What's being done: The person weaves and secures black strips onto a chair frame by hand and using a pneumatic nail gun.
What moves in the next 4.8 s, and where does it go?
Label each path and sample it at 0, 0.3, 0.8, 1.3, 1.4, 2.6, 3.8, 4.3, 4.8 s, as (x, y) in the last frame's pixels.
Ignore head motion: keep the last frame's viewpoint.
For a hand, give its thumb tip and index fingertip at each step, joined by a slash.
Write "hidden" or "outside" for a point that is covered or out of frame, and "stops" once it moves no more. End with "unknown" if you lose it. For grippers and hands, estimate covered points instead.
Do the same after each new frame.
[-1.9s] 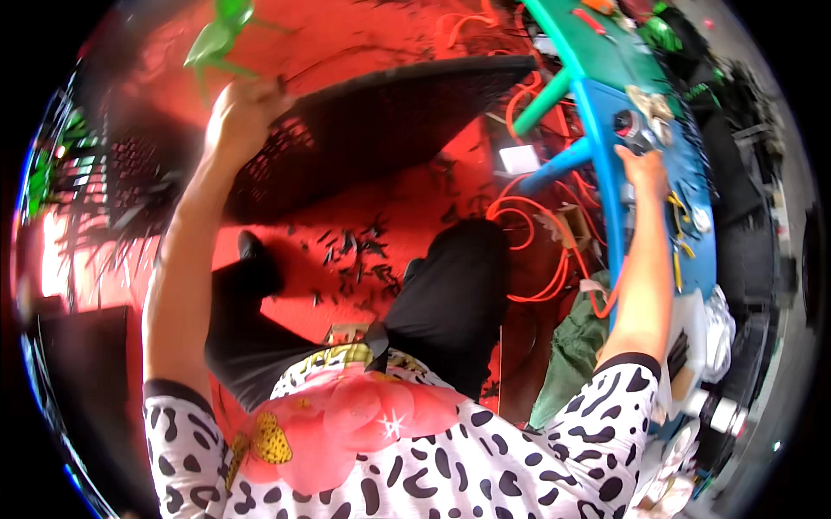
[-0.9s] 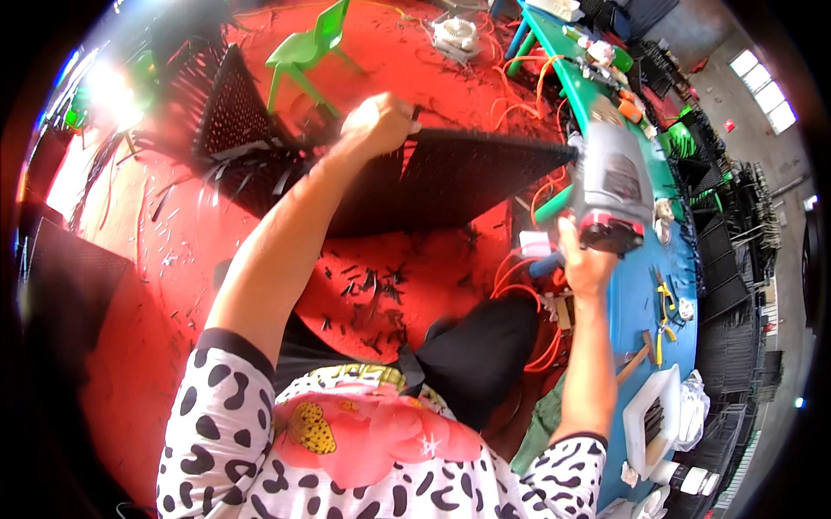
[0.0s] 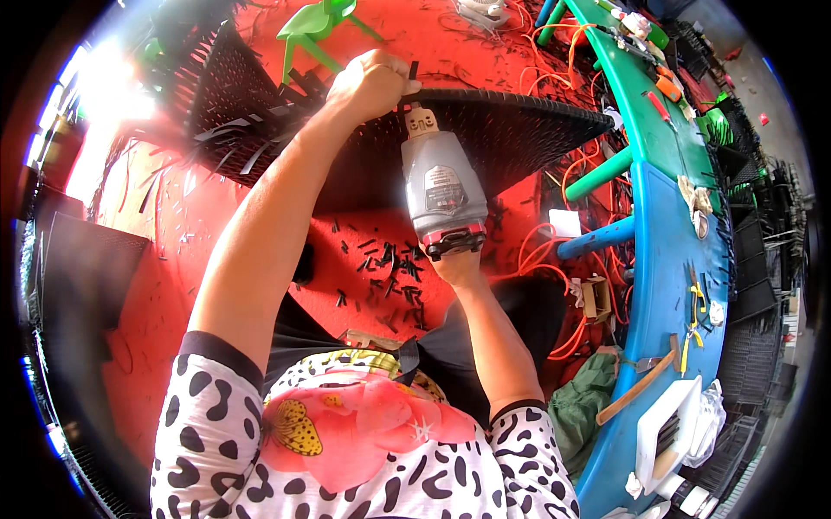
black woven chair frame: (364, 149) (365, 150) (361, 149) (361, 149) (363, 150) (363, 154) (343, 182) (282, 175) (282, 175)
gray pneumatic nail gun: (441, 188) (437, 188) (433, 187) (426, 185) (425, 185) (669, 253) (670, 277) stops
yellow-handled cutting pliers: (689, 344) (689, 344) (689, 344) (689, 344) (689, 344) (689, 344) (689, 344) (417, 130) (399, 159)
left hand: (416, 83)/(399, 86) (418, 82)/(400, 85) (416, 75)/(389, 80) (417, 78)/(400, 83) (418, 77)/(398, 83) (368, 98)/(351, 99) (372, 114)/(383, 110) (420, 153)/(410, 85) (415, 123)/(417, 113)
right hand: (413, 224)/(425, 201) (410, 221)/(430, 187) (406, 223)/(427, 182) (398, 222)/(430, 177) (397, 222)/(431, 177) (653, 257)/(674, 251) (715, 302)/(718, 290) (442, 147)/(433, 127) (382, 191)/(412, 96)

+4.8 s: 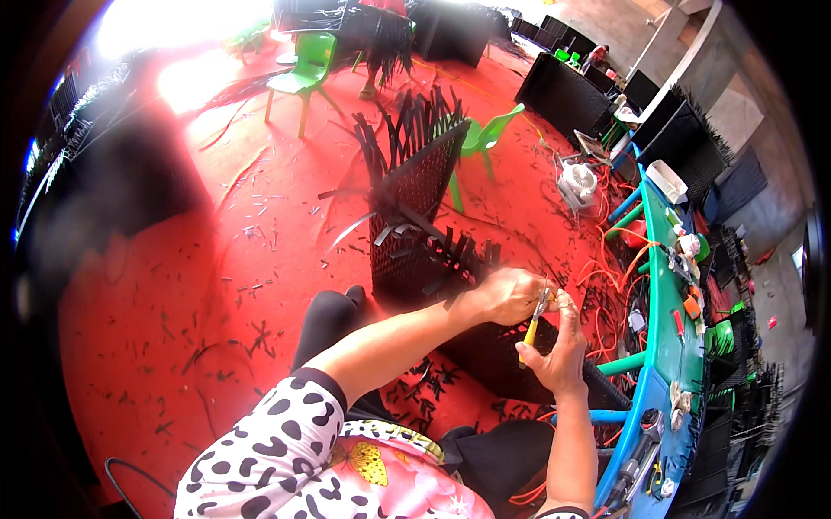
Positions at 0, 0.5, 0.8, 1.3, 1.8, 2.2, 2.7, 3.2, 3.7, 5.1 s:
black woven chair frame: (435, 279) (450, 285) (461, 301) (468, 302) (475, 300) (475, 296) (450, 289) (453, 293) (443, 288) (444, 301)
yellow-handled cutting pliers: (535, 324) (590, 346) (557, 348) (559, 336) (553, 338) (562, 336) (636, 451) hidden hidden (617, 506)
left hand: (551, 305)/(550, 296) (543, 307)/(544, 293) (542, 293)/(539, 287) (538, 307)/(540, 282) (521, 321)/(532, 293) (524, 317)/(535, 287) (525, 328)/(528, 309) (526, 324)/(527, 309) (520, 331)/(519, 317) (516, 321)/(524, 307)
right hand: (515, 339)/(561, 290) (574, 365)/(606, 331) (553, 373)/(584, 340) (558, 355)/(583, 332) (555, 352)/(577, 326) (567, 340)/(580, 321) (623, 448)/(655, 442) (633, 507)/(639, 516) (627, 500)/(627, 505) (516, 356)/(528, 352)

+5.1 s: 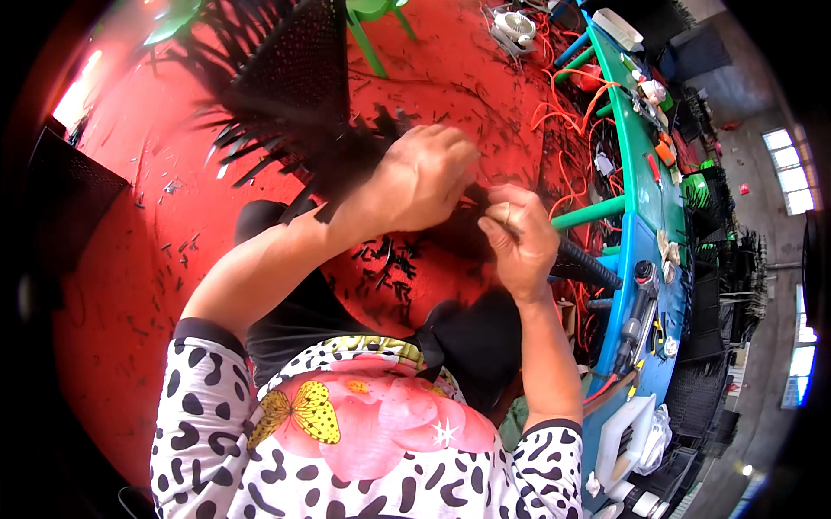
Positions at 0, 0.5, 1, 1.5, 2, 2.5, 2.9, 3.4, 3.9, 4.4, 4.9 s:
black woven chair frame: (364, 169) (337, 230) (341, 239) (349, 213) (351, 200) (358, 194) (358, 186) (352, 198) (358, 190) (369, 186) (375, 187)
short black plastic strip: hidden (477, 323) (491, 286) (504, 246) (507, 224) (487, 180) (503, 174) (503, 178) (502, 183) (484, 194) (470, 194)
left hand: (465, 172)/(471, 151) (421, 277)/(421, 267) (425, 300)/(430, 273) (453, 235)/(450, 210) (466, 227)/(459, 199) (465, 227)/(457, 205) (462, 225)/(456, 203) (459, 237)/(448, 220) (466, 227)/(454, 205) (465, 226)/(458, 199) (457, 224)/(446, 202)
right hand: (475, 217)/(490, 209) (446, 309)/(467, 300) (455, 317)/(468, 309) (488, 237)/(495, 238) (493, 214)/(499, 221) (476, 154)/(490, 142) (479, 173)/(486, 151) (506, 234)/(495, 235) (494, 177)/(487, 178) (488, 161)/(490, 137) (484, 179)/(473, 166)

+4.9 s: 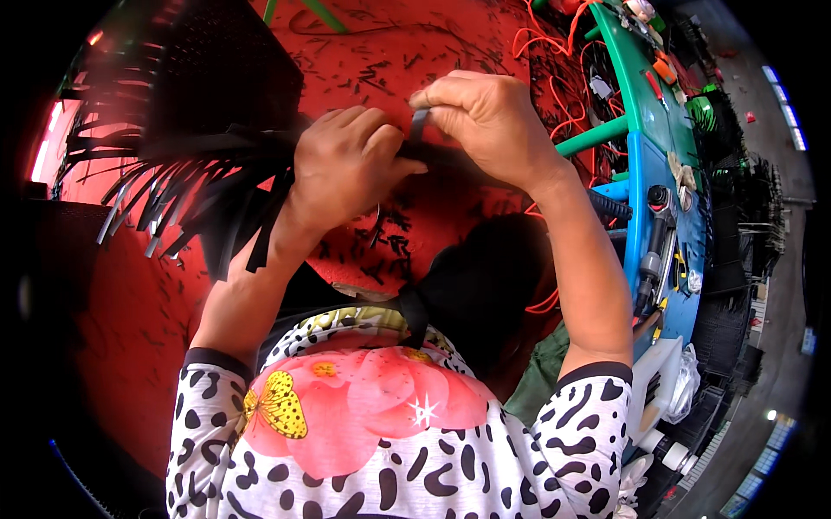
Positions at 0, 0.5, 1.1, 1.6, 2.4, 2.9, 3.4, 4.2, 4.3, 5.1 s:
black woven chair frame: (305, 145) (315, 144) (311, 142) (310, 130) (322, 108) (309, 113) (322, 113) (332, 109) (332, 108) (332, 117)
left hand: (414, 164)/(390, 142) (407, 161)/(385, 136) (401, 161)/(383, 137) (409, 148)/(390, 118) (418, 108)/(404, 83) (415, 103)/(404, 77) (417, 97)/(414, 74) (428, 71)/(423, 66) stops
right hand: (431, 105)/(414, 94) (415, 116)/(404, 96) (407, 133)/(400, 115) (425, 124)/(419, 88) (434, 166)/(448, 157) (431, 137)/(444, 163) (433, 138)/(448, 138) (445, 98)/(459, 89) (445, 94)/(458, 84) (448, 105)/(448, 89)

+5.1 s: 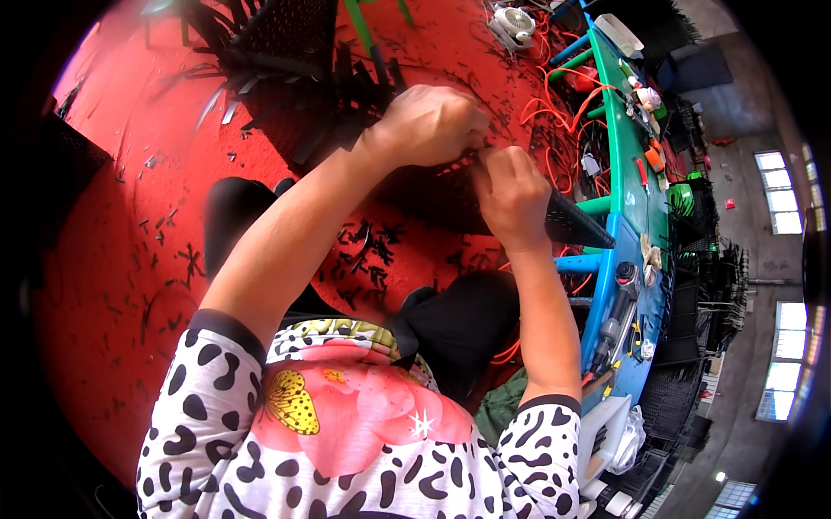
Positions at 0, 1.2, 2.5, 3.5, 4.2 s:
black woven chair frame: (379, 145) (380, 130) (377, 129) (381, 128) (373, 130)
left hand: (472, 134)/(470, 130) (457, 162)/(459, 142) (444, 147)/(463, 132) (453, 142)/(464, 132) (439, 144)/(435, 140)
right hand: (479, 165)/(484, 152) (475, 126)/(471, 113) (473, 124)/(479, 125) (470, 123)/(476, 121) (466, 128)/(471, 127)

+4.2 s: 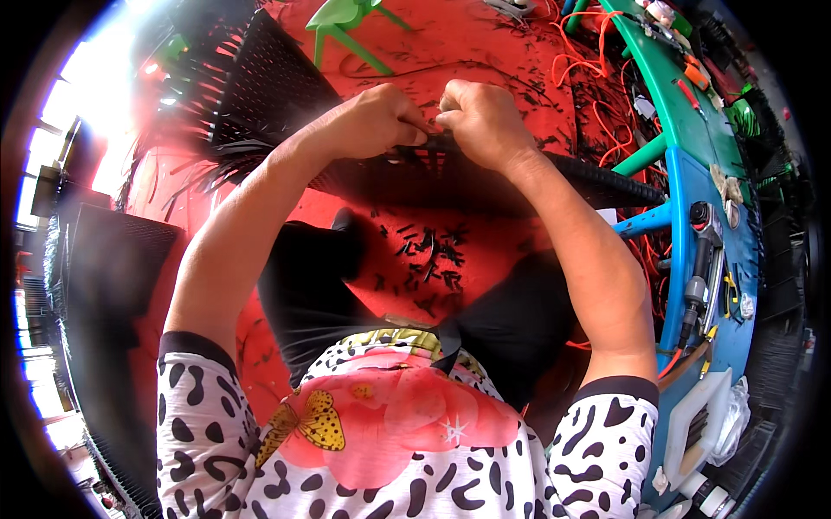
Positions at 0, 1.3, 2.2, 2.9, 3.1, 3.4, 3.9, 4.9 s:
short black plastic strip: hidden hidden hidden hidden (398, 117) (389, 73) (445, 75) (470, 78)
left hand: (417, 136)/(418, 134) (430, 156)/(417, 151) (443, 165)/(419, 144) (406, 61)/(424, 70) (392, 55)/(420, 56) (413, 98)/(400, 51) (453, 259)/(468, 239) (439, 212)/(446, 195)
right hand: (441, 110)/(449, 107) (439, 117)/(446, 112) (442, 117)/(448, 113) (439, 98)/(454, 83) (413, 136)/(424, 114) (425, 131)/(435, 121) (433, 128)/(438, 102) (440, 117)/(433, 114)

